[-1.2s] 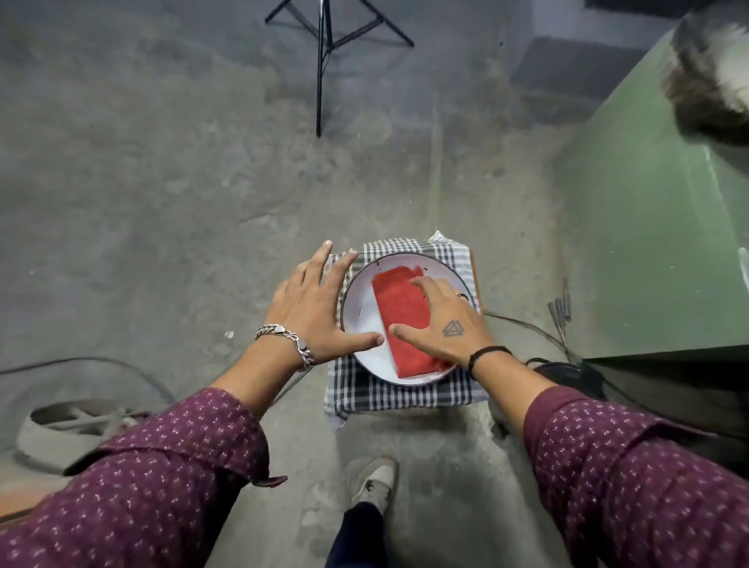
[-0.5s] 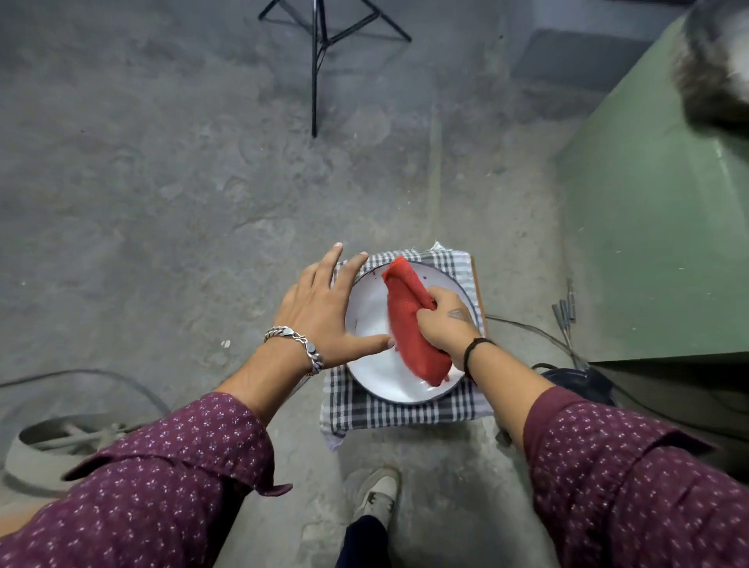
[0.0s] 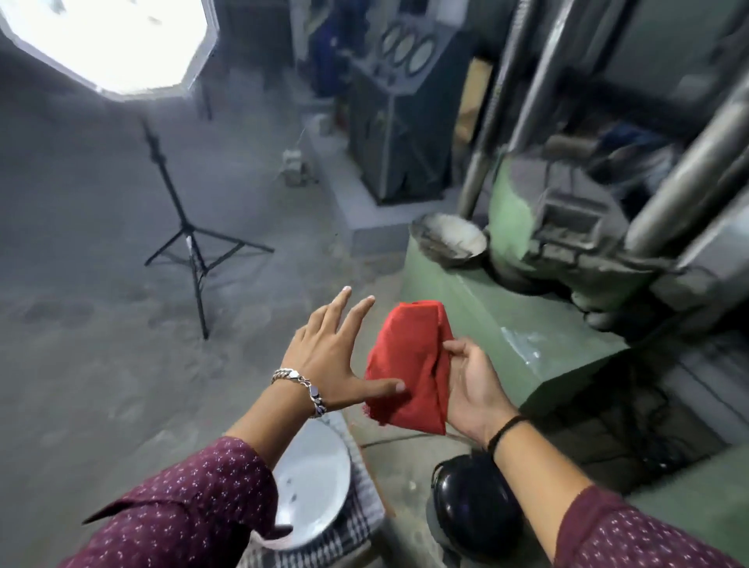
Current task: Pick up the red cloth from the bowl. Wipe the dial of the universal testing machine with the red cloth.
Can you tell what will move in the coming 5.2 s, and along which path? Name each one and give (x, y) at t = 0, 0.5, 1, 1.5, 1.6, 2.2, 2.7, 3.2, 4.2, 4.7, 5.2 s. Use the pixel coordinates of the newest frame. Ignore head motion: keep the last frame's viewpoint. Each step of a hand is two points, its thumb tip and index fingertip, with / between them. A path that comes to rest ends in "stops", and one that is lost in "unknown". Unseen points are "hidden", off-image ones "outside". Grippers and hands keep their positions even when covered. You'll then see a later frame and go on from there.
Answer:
red cloth: (411, 365) outside hidden hidden hidden hidden hidden hidden hidden hidden hidden
left hand: (408, 388)/(374, 292) outside unknown
right hand: (435, 349)/(409, 341) outside unknown

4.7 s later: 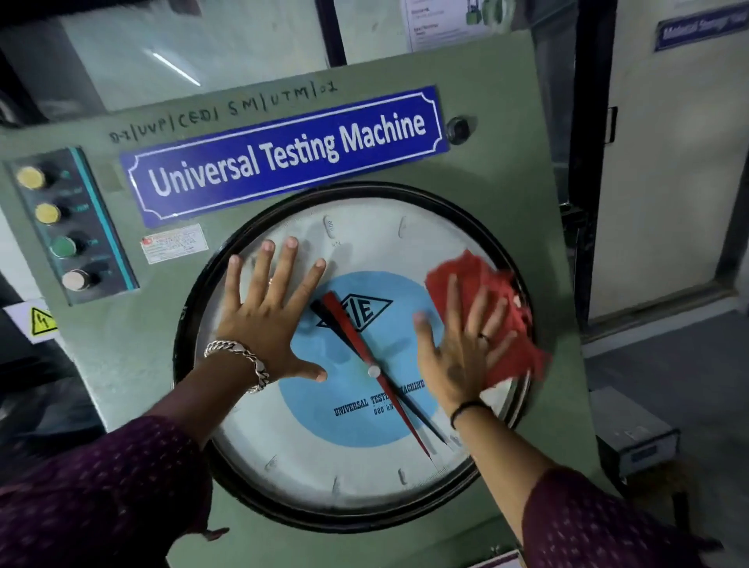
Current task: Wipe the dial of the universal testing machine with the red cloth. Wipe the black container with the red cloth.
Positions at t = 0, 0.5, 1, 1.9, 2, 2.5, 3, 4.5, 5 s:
red cloth: (486, 316) (411, 242) (371, 239) (365, 280) (363, 297) (242, 492) hidden outside outside
left hand: (324, 383)/(314, 261) (333, 387)/(293, 270) (342, 388)/(272, 293) (327, 406)/(263, 299) (314, 428)/(245, 312) outside unknown
right hand: (408, 307)/(438, 269) (354, 285)/(362, 235) (333, 312)/(319, 259) (409, 293)/(357, 276) (405, 314)/(351, 294) (304, 512)/(216, 485) unknown

